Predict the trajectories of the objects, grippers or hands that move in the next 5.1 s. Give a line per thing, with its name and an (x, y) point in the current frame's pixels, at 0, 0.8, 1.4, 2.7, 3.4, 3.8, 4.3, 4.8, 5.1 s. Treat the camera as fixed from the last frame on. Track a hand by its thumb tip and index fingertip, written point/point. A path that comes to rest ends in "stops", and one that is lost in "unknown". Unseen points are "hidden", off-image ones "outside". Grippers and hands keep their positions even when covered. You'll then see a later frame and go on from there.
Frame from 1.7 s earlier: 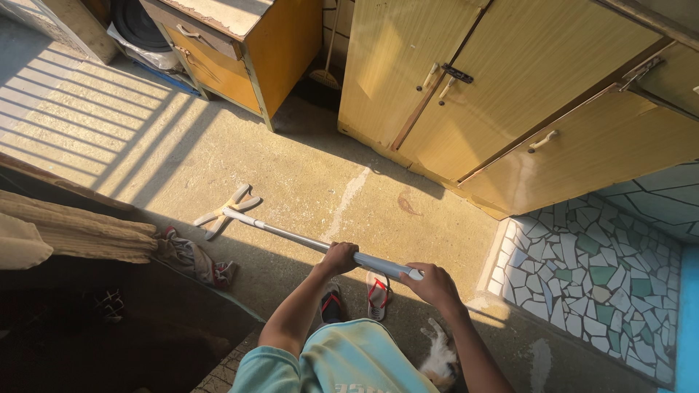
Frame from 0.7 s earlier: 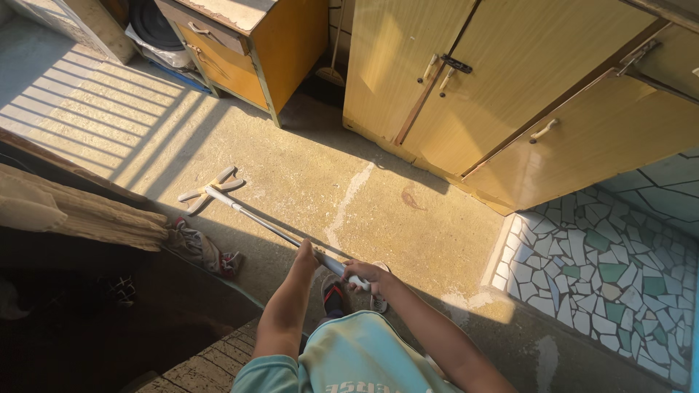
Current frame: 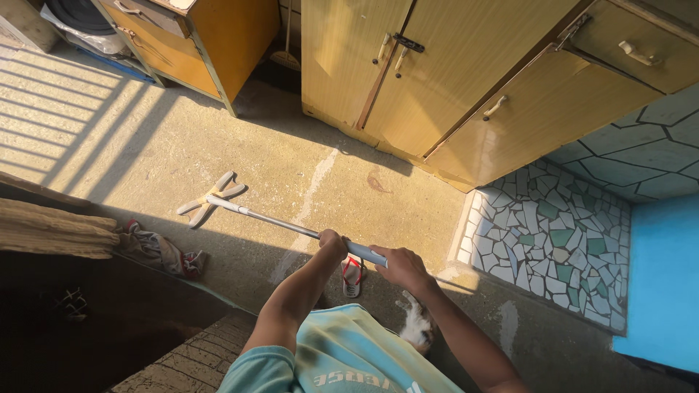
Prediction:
mop with X-shaped head and metal pole: (286, 225) (221, 208) (254, 215) (220, 203) (272, 214) (238, 210) (216, 200) (259, 214) (253, 208)
left hand: (324, 231)/(337, 236) (245, 219)/(262, 221) (288, 223)/(305, 228) (241, 217)/(256, 218) (300, 226)/(315, 232) (272, 227)/(290, 234) (247, 221)/(262, 226) (303, 229)/(311, 241) (295, 217)/(303, 227)
right hand: (378, 268)/(371, 245) (293, 260)/(285, 236) (341, 265)/(336, 240) (288, 267)/(276, 243) (350, 268)/(343, 243) (322, 274)/(305, 248) (290, 270)/(278, 243) (345, 277)/(335, 246) (334, 259)/(324, 230)

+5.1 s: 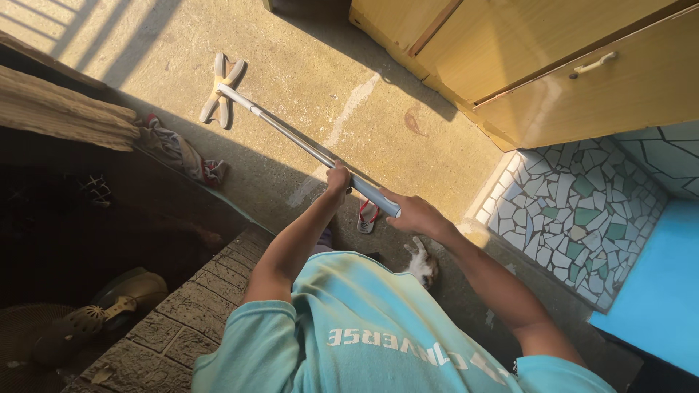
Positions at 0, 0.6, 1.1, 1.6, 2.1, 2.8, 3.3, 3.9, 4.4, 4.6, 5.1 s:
mop with X-shaped head and metal pole: (299, 143) (252, 115) (271, 129) (317, 167) (318, 173) (259, 127) (263, 123) (336, 161) (360, 182) (342, 173) (292, 121)
left hand: (338, 158)/(342, 170) (303, 170)/(286, 149) (334, 180)/(334, 167) (378, 216)/(386, 207) (366, 219)/(372, 216) (308, 174)/(310, 170) (318, 172)/(317, 167) (389, 200)/(387, 198) (401, 223)/(399, 216) (390, 215)/(388, 210) (343, 166)/(343, 163)
right hand: (389, 222)/(381, 188) (336, 194)/(324, 162) (362, 209)/(354, 177) (413, 254)/(403, 218) (396, 256)/(389, 220) (320, 202)/(323, 202) (335, 198)/(333, 185) (434, 222)/(425, 212) (461, 232)/(453, 258) (443, 228)/(439, 254) (381, 173)/(381, 198)

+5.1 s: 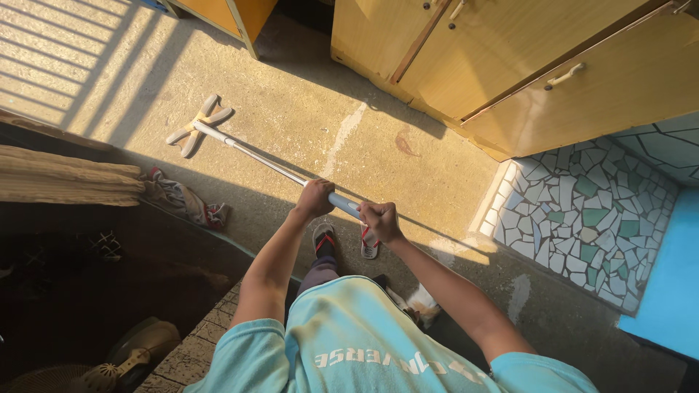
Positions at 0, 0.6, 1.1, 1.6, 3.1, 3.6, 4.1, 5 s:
mop with X-shaped head and metal pole: (275, 167) (263, 175) (340, 205) (370, 216) (352, 212) (378, 222) (325, 202) (289, 195)
left hand: (332, 199)/(331, 197) (322, 211)/(321, 205) (401, 232)/(398, 227) (432, 246)/(427, 236) (414, 232)/(415, 227) (416, 246)/(412, 238) (373, 215)/(368, 213) (338, 220)/(340, 216)
right hand: (363, 203)/(367, 226) (351, 218)/(351, 238) (454, 222)/(454, 249) (489, 236)/(478, 261) (456, 224)/(455, 247) (501, 256)/(498, 280) (453, 221)/(454, 247) (400, 226)/(401, 248)

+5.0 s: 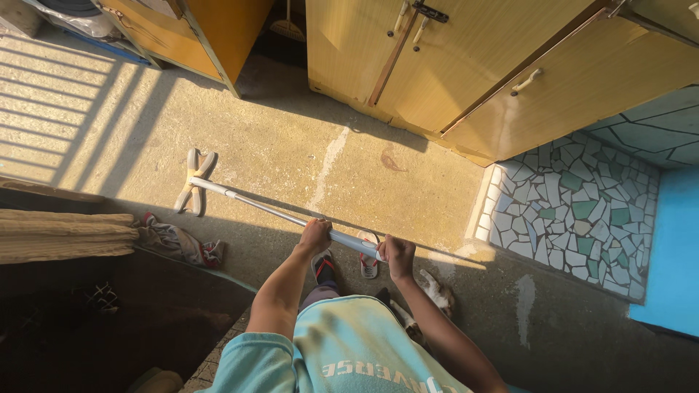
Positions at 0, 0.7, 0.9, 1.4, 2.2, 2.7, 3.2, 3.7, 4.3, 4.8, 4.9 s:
mop with X-shaped head and metal pole: (278, 214) (280, 218) (275, 222) (263, 218) (265, 217) (263, 216) (252, 219) (301, 228) (369, 257) (343, 245) (329, 242)
left hand: (330, 236)/(331, 232) (330, 236)/(334, 232) (329, 247)/(332, 242) (316, 247)/(319, 238) (317, 241)/(315, 228) (315, 241)/(312, 230) (308, 242)/(308, 232) (364, 237)/(361, 234) (414, 268)/(410, 263) (386, 256)/(383, 253) (374, 253)/(370, 249)
right hand: (388, 236)/(390, 257) (371, 258)/(367, 248) (367, 275)/(363, 260) (348, 269)/(349, 255) (347, 260)/(347, 256) (340, 259)/(341, 251) (336, 260)/(333, 255) (393, 256)/(389, 240) (477, 273)/(481, 300) (441, 260)/(436, 280) (424, 257)/(422, 277)

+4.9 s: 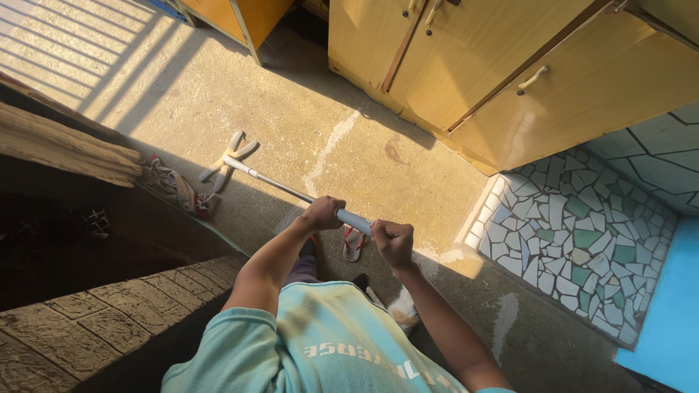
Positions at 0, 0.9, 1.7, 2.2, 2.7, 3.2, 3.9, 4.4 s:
mop with X-shaped head and metal pole: (294, 193) (222, 155) (296, 202) (287, 197) (235, 173) (214, 166) (234, 165) (272, 189)
left hand: (342, 219)/(339, 215) (272, 191)/(254, 182) (327, 212)/(320, 213) (322, 210)/(314, 213) (266, 183)/(268, 186) (236, 182)/(258, 178) (259, 180)/(279, 181) (290, 198)/(312, 203)
right hand: (378, 219)/(373, 239) (307, 176)/(310, 198) (381, 241)/(385, 258) (373, 249)/(371, 234) (305, 230)/(302, 218) (277, 223)/(274, 211) (304, 217)/(301, 210) (345, 241)/(344, 237)

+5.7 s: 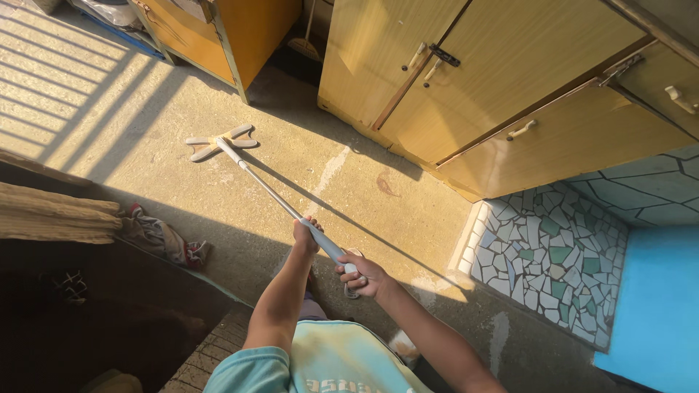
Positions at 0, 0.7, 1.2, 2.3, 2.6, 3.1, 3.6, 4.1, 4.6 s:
mop with X-shaped head and metal pole: (277, 199) (277, 194) (272, 198) (279, 214) (283, 225) (281, 211) (265, 190) (251, 182) (247, 188)
left hand: (298, 212)/(310, 214) (295, 221)/(312, 221) (297, 230)/(314, 229) (299, 236)/(313, 238) (298, 250)/(317, 249) (306, 237)/(322, 236) (293, 222)/(307, 221) (275, 211)/(290, 212) (274, 211)/(287, 212)
right hand: (341, 259)/(340, 257) (333, 258)/(330, 252) (338, 268)/(335, 262) (330, 285)/(332, 282) (336, 296)/(337, 293) (345, 277)/(347, 281) (327, 262)/(328, 261) (309, 249)/(311, 246) (308, 249)/(312, 250)

